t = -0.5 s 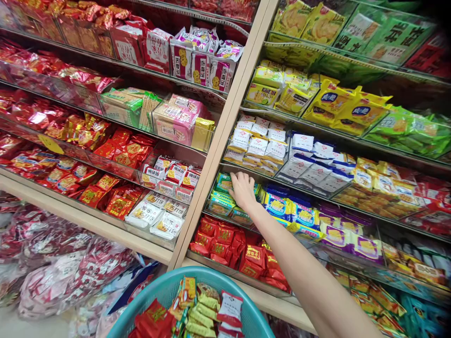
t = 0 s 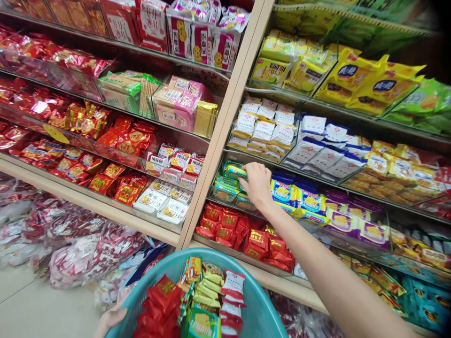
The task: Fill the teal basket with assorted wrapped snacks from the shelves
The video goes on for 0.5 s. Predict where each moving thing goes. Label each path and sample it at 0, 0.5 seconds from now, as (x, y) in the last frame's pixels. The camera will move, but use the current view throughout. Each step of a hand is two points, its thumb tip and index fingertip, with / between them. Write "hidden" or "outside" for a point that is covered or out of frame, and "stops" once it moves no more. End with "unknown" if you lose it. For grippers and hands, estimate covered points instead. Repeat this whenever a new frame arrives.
right hand: (241, 176)/(242, 171) (223, 293)/(227, 289)

